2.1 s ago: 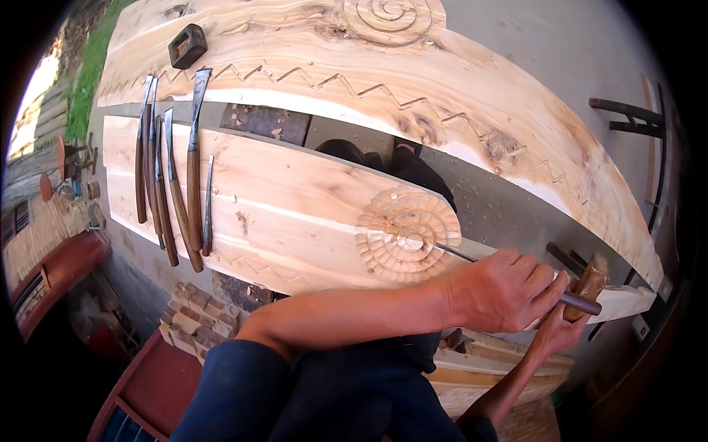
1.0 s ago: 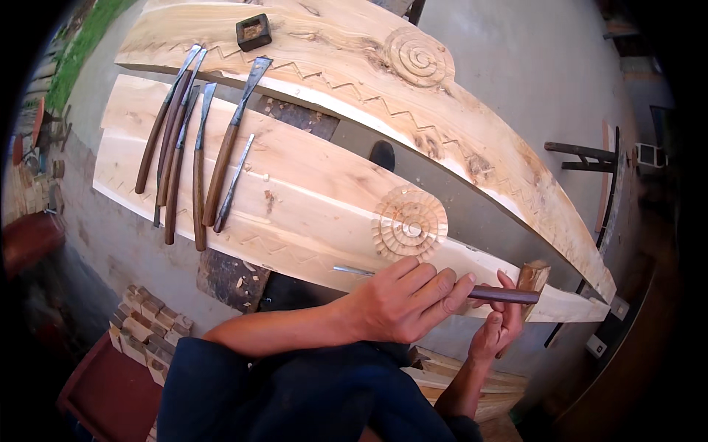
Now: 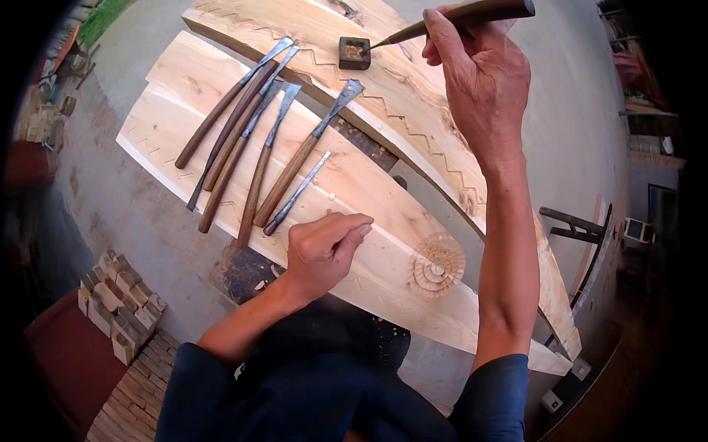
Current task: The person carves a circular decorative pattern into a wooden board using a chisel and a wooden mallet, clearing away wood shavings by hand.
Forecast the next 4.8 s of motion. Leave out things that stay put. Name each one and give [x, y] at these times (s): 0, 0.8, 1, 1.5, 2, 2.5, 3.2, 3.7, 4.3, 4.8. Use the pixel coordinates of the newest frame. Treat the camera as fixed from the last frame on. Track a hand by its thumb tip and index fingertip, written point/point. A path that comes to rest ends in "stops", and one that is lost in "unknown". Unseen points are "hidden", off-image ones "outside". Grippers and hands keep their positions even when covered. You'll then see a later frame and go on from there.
narrow chisel with dark wooden handle: [442, 21] [467, 158] [461, 164] [460, 168] [437, 172] [477, 173] [472, 172] [468, 174] [466, 179] [468, 180]
left hand: [364, 231]/[368, 224] [451, 206]/[448, 185] [446, 207]/[448, 186] [442, 207]/[442, 195] [430, 207]/[429, 201] [447, 216]/[451, 198] [443, 213]/[453, 196] [437, 207]/[447, 191] [443, 208]/[452, 192] [444, 208]/[453, 193]
right hand: [442, 20]/[446, 28] [488, 109]/[459, 122] [477, 110]/[454, 130] [479, 108]/[455, 133] [437, 109]/[421, 141] [515, 110]/[489, 130] [496, 111]/[471, 137] stops

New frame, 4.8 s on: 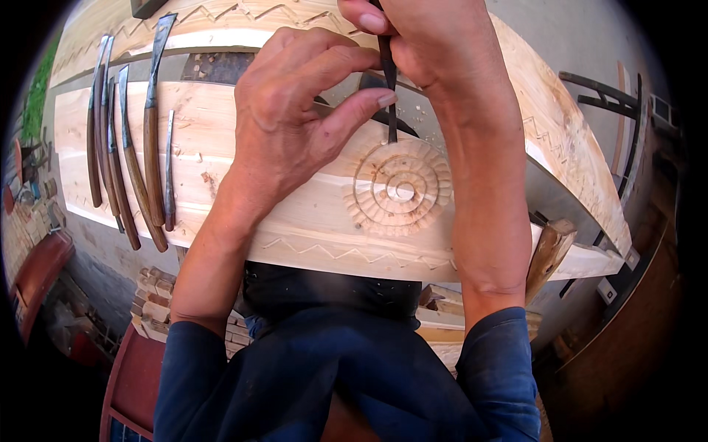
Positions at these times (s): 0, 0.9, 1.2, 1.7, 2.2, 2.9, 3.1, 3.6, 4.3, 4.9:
narrow chisel with dark wooden handle: [383, 33] [364, 39] [359, 45] [364, 46] [401, 41] [400, 22] [393, 27] [385, 44] [373, 57] [410, 30]
left hand: [377, 95]/[375, 65] [379, 88]/[365, 65] [378, 94]/[364, 72] [377, 93]/[364, 82] [396, 100]/[388, 87] [396, 91]/[390, 75] [390, 90]/[385, 77] [385, 83]/[382, 72] [383, 95]/[368, 91] [398, 87]/[386, 81]

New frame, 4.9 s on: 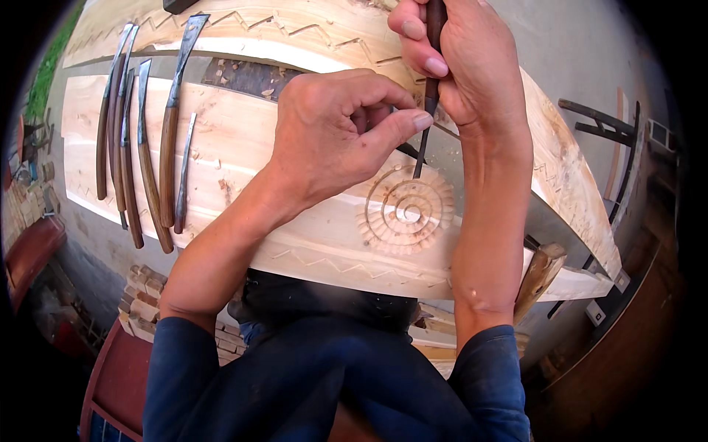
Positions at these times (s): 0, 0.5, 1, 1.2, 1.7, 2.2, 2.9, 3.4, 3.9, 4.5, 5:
narrow chisel with dark wooden handle: [434, 66] [456, 64] [451, 77] [440, 80] [443, 87] [445, 80] [480, 99] [460, 96] [483, 102] [522, 126] [508, 112]
left hand: [416, 118]/[405, 110] [404, 122]/[412, 109] [398, 120]/[428, 110] [395, 115]/[422, 110] [397, 115]/[420, 110] [393, 116]/[417, 110] [440, 105]/[446, 99] [433, 101]/[437, 97] [434, 99]/[437, 97] [441, 117]/[447, 111] [443, 157]/[459, 143]
right hand: outside outside outside/[452, 8] outside/[439, 13] outside/[441, 18] outside/[446, 19] [533, 31]/[498, 44] [489, 6]/[458, 31] [536, 37]/[504, 47] [582, 85]/[562, 84] [571, 62]/[542, 64]

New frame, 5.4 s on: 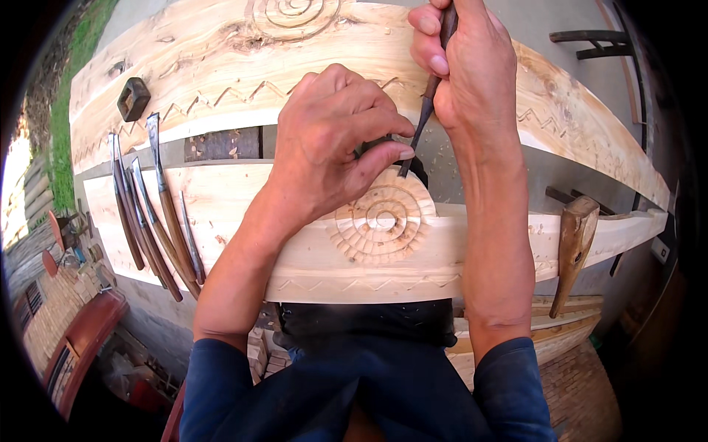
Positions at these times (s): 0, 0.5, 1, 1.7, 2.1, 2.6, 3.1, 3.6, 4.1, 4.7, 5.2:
narrow chisel with dark wooden handle: [436, 73] [429, 77] [427, 85] [508, 103] [499, 108] [520, 126] [529, 146] [531, 164] [526, 160] [520, 148] [515, 148]
left hand: [401, 150]/[403, 131] [400, 153]/[396, 138] [390, 154]/[388, 141] [388, 146]/[392, 133] [383, 135]/[385, 124] [384, 133]/[386, 124] [563, 237]/[541, 132] [562, 230]/[537, 131] [562, 223]/[530, 124] [561, 215]/[519, 119] [564, 216]/[518, 119]
right hand: outside/[434, 1] outside/[421, 7] outside/[425, 18] [560, 36]/[528, 33] [558, 51]/[531, 53] [588, 72]/[569, 78] [615, 94]/[594, 125] [626, 107]/[607, 142] [617, 92]/[602, 133] [590, 69]/[584, 105] [588, 69]/[581, 104]

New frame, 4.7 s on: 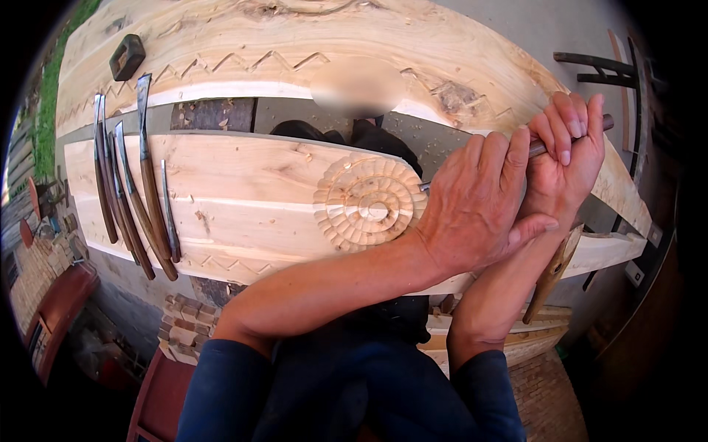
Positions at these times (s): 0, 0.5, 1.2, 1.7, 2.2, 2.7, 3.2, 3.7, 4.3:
narrow chisel with dark wooden handle: [518, 156] [513, 155] [517, 170] [523, 166] [520, 164] [520, 174] [507, 204] [494, 216] [503, 213]
left hand: [551, 226]/[523, 128] [553, 227]/[522, 129] [545, 240]/[547, 151] [547, 245]/[547, 139] [545, 247]/[544, 133] [548, 256]/[554, 173] [539, 274]/[553, 184] [535, 272]/[545, 181] [536, 276]/[551, 183]
right hand: [597, 94]/[586, 126] [596, 94]/[583, 125] [593, 119]/[583, 147] unknown

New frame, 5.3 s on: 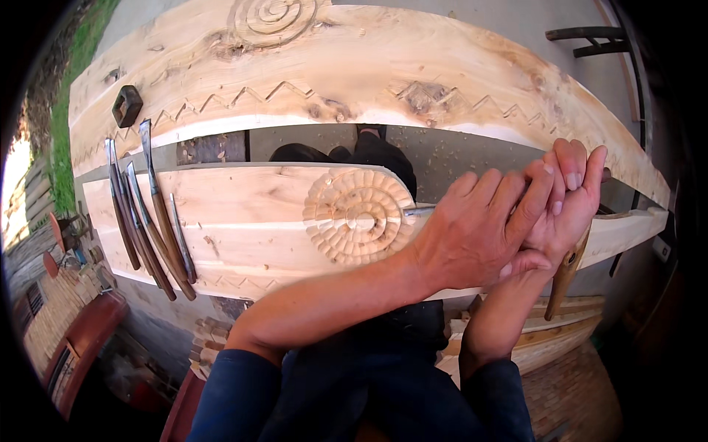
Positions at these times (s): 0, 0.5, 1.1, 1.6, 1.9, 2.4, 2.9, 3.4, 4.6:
narrow chisel with dark wooden handle: [507, 196] [503, 166] [507, 228] [507, 235] [475, 288] [443, 305] stops
left hand: [544, 264]/[543, 162] [551, 238]/[524, 124] [545, 277]/[553, 198] [538, 287]/[550, 212] [476, 298]/[501, 269] [448, 334]/[435, 317] [460, 339]/[444, 312] [464, 342]/[446, 312] [463, 349]/[451, 315]
right hand: [598, 147]/[579, 180] [594, 105]/[575, 142] [609, 184]/[588, 214] [604, 208]/[577, 236] [566, 305]/[527, 302] [457, 341]/[461, 325] [469, 335]/[471, 322] [470, 338]/[473, 322] [475, 344]/[475, 324]

